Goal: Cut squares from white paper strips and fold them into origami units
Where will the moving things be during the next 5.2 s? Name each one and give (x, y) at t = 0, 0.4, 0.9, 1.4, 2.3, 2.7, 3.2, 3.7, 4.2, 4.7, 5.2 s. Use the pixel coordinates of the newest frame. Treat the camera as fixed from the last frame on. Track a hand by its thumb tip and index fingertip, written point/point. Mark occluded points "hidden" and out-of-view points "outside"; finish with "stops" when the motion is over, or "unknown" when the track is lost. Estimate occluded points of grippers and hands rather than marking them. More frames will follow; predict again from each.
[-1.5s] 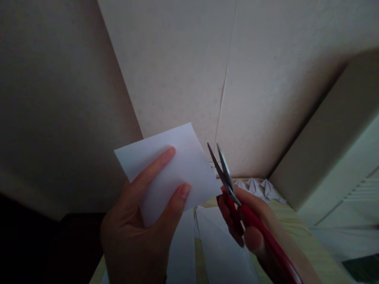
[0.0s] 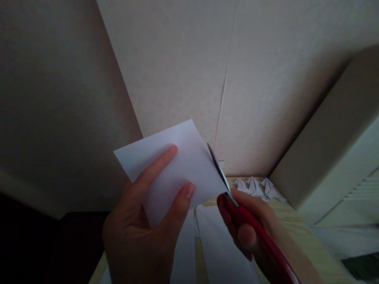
red-handled scissors: (237, 207) (238, 206) (234, 205) (240, 202) (251, 187) (257, 179) (251, 194) (254, 188) (253, 186) (256, 182) (275, 179)
stacked white paper squares: (173, 170) (176, 171) (176, 172) (183, 174) (211, 207) (223, 220) (235, 245) (205, 214) (203, 203) (205, 212) (221, 197)
left hand: (190, 172)/(175, 153) (190, 174)/(176, 152) (190, 174)/(177, 153) (197, 180)/(182, 155) unknown
right hand: (236, 231)/(218, 225) (238, 231)/(214, 207) (225, 220)/(225, 230) (229, 216)/(222, 222) (244, 191)/(240, 212) (232, 187)/(238, 185) (227, 208)/(238, 206) (227, 205)/(241, 208) (226, 201)/(238, 209) (225, 193)/(232, 193) (236, 188)/(246, 194)

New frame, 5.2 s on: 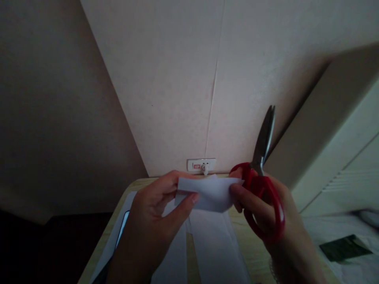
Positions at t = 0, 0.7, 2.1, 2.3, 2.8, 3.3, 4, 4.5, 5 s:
red-handled scissors: (258, 174) (265, 172) (249, 185) (249, 186) (262, 172) (273, 181) (221, 204) (226, 202) (224, 201)
stacked white paper squares: (207, 193) (204, 175) (208, 204) (205, 206) (205, 192) (168, 172) (167, 176) (173, 177) (172, 177)
left hand: (200, 190)/(203, 186) (178, 174)/(187, 155) (195, 178)/(201, 179) (188, 177)/(197, 188) (207, 182)/(186, 153) (168, 169)/(161, 154) (176, 175)/(159, 154) (180, 178)/(164, 155) (177, 177)/(167, 153)
right hand: (222, 184)/(232, 189) (230, 182)/(242, 189) (223, 193)/(227, 196) (223, 198)/(230, 201) (229, 180)/(237, 186) (288, 178)/(244, 198) (213, 217)/(204, 227) (209, 207)/(216, 231) (210, 209)/(216, 228)

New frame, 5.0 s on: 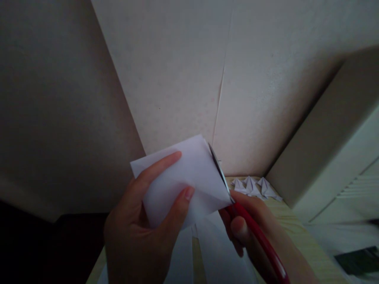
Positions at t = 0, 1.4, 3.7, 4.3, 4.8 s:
red-handled scissors: (237, 207) (242, 194) (225, 212) stops
stacked white paper squares: (182, 181) hidden (164, 164) stops
right hand: (225, 217)/(227, 235) (239, 204)/(234, 221) (225, 231)/(207, 233) (227, 228)/(207, 234) (225, 229)/(214, 235)

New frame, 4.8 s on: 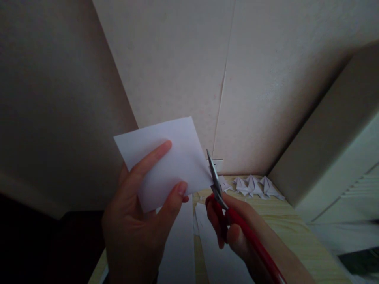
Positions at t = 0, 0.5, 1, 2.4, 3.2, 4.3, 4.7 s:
red-handled scissors: (227, 211) (226, 209) (228, 206) (229, 202) (233, 198) (236, 195) (238, 193)
stacked white paper squares: (165, 163) (164, 162) (170, 164) (178, 166) (185, 169) (191, 172) (195, 174)
left hand: (188, 174)/(172, 147) (183, 174)/(171, 147) (187, 177)/(173, 149) (189, 181)/(182, 151) (195, 182)/(189, 151) (198, 184)/(196, 154) (203, 188)/(200, 158)
right hand: (227, 228)/(215, 234) (226, 231)/(215, 237) (225, 218)/(210, 228) (218, 208)/(213, 223) (226, 206)/(208, 211) (230, 203)/(223, 226) (235, 198)/(228, 226)

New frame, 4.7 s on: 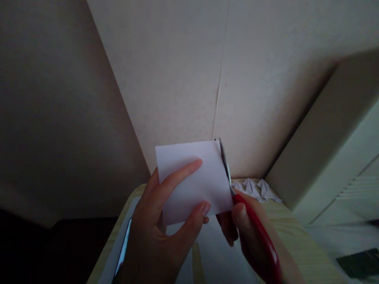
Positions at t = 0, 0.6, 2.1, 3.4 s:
red-handled scissors: (237, 200) (235, 199) (224, 220) hidden
stacked white paper squares: (194, 181) (195, 181) (166, 173) (165, 172)
left hand: (203, 195)/(199, 165) (203, 196)/(202, 165) (184, 184)/(170, 158) (184, 185)/(167, 157)
right hand: (234, 206)/(228, 233) (228, 201)/(221, 228) (229, 229)/(205, 239) unknown

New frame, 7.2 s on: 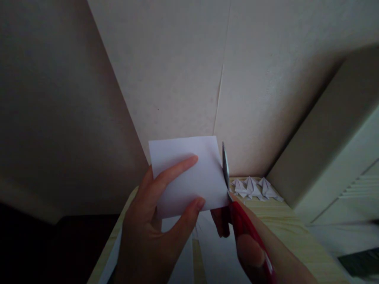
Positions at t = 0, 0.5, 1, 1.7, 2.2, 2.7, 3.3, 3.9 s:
red-handled scissors: (233, 207) (238, 203) (243, 200) (227, 216) (220, 223) stops
stacked white paper squares: (189, 175) (189, 175) (186, 174) (187, 176) (197, 196) (216, 185) (211, 185) (215, 188)
left hand: (198, 189)/(196, 161) (200, 190)/(197, 159) (198, 188)/(192, 160) (191, 188)/(192, 168) (188, 202)/(203, 193) (196, 187)/(184, 164) (197, 199)/(191, 183) (209, 214)/(186, 156)

